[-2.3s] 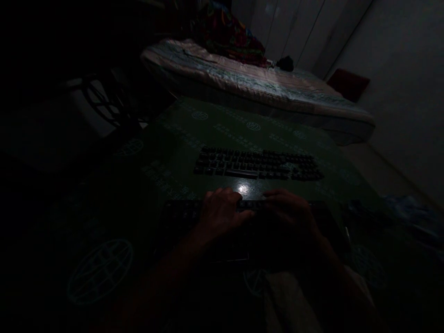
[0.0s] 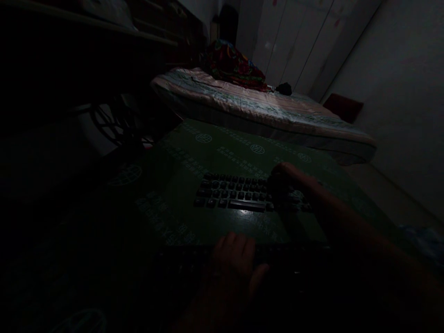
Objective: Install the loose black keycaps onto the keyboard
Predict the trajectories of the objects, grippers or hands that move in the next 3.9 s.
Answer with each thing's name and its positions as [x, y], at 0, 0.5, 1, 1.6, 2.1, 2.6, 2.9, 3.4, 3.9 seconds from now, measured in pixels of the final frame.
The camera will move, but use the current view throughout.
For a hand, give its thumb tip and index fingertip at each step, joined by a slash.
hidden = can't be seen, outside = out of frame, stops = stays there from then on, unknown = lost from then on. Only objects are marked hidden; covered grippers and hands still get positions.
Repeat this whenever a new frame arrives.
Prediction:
black keycap: hidden hidden hidden [282, 235] [275, 244] [273, 247] [275, 246] [276, 248] hidden
left hand: [258, 264]/[254, 256] [258, 265]/[254, 259] [260, 265]/[254, 257] [264, 260]/[253, 254] [264, 261]/[253, 252] [264, 260]/[253, 252] [267, 259]/[252, 251] stops

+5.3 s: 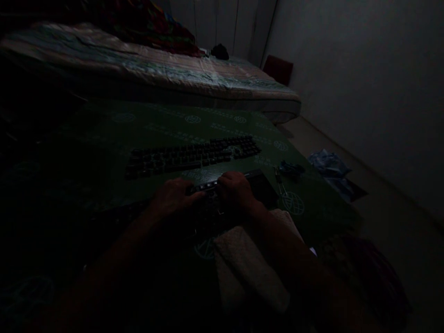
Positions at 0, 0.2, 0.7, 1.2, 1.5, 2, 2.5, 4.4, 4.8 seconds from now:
left hand: [203, 192]/[193, 195] [202, 193]/[194, 191] [197, 193]/[188, 190] [195, 196]/[187, 192] [193, 198]/[185, 194] [190, 205]/[182, 202] [188, 211]/[180, 207] [186, 216]/[182, 211] [189, 211]/[182, 208]
right hand: [217, 185]/[219, 187] [216, 185]/[219, 186] [211, 186]/[214, 187] [234, 174]/[233, 176] [239, 179]/[238, 183] [225, 175]/[223, 180] [218, 146]/[215, 148] unknown

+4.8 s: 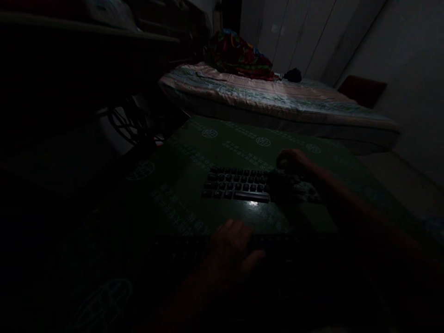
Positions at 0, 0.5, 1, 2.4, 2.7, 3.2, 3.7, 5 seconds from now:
black keyboard base: [253, 274] [253, 274] [253, 274] [258, 275] [257, 273] [257, 276] [260, 281] [249, 276]
black keycap: [282, 162] [273, 226] [271, 229] [274, 229] [275, 230] [275, 232] [279, 237] hidden
left hand: [257, 253]/[249, 244] [260, 250]/[250, 240] [262, 249]/[251, 241] [270, 244]/[251, 240] [270, 245]/[255, 243] [270, 246]/[258, 241] [271, 245]/[257, 240] [271, 245]/[260, 234]
right hand: [281, 169]/[277, 168] [283, 249]/[274, 247] [280, 249]/[269, 247] [275, 253]/[270, 248] [276, 252]/[272, 249] [276, 253]/[272, 251] [283, 248]/[280, 246] [310, 212]/[309, 212]

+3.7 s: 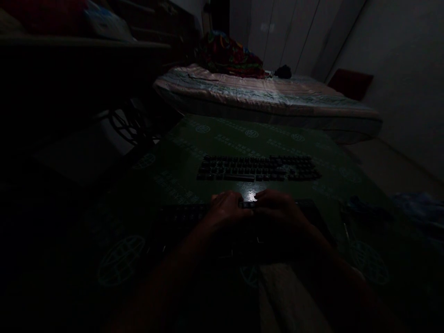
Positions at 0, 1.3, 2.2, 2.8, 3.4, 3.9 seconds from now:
right hand: [258, 210]/[257, 209] [281, 182]/[282, 184] stops

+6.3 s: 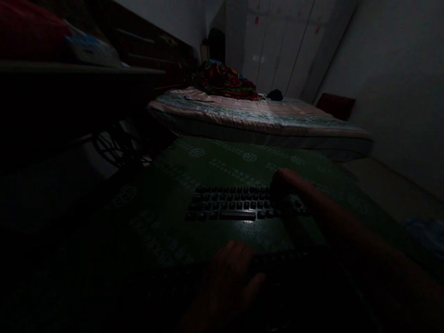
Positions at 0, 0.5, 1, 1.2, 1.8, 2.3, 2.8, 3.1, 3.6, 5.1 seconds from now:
black keycap: hidden [273, 184] [271, 182] [271, 188] [281, 247] [277, 250] stops
left hand: [255, 277]/[252, 267] [256, 278]/[253, 268] [257, 276]/[253, 267] [259, 274]/[253, 265] [262, 270]/[254, 260] [263, 271]/[255, 260] [262, 271]/[256, 259] [263, 271]/[256, 259] [263, 271]/[256, 259] [267, 267]/[255, 256]
right hand: [276, 186]/[277, 188] [275, 184]/[275, 185] [274, 181]/[272, 182] [276, 192]/[271, 193] [285, 267]/[278, 265] [278, 274]/[276, 269] [278, 277]/[273, 267] [278, 279]/[272, 269] [277, 277]/[272, 269] [277, 277]/[275, 276]

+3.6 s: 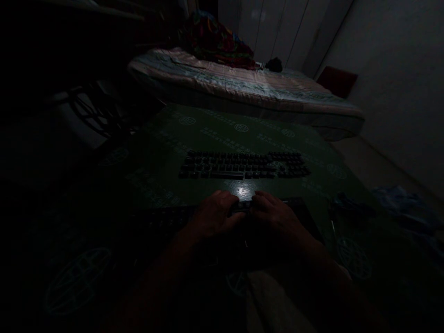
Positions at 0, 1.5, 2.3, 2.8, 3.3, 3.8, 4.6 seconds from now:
right hand: [253, 218]/[250, 214] [252, 217]/[251, 218] [263, 214]/[256, 210] [259, 216]/[254, 213] [259, 216]/[254, 216] stops

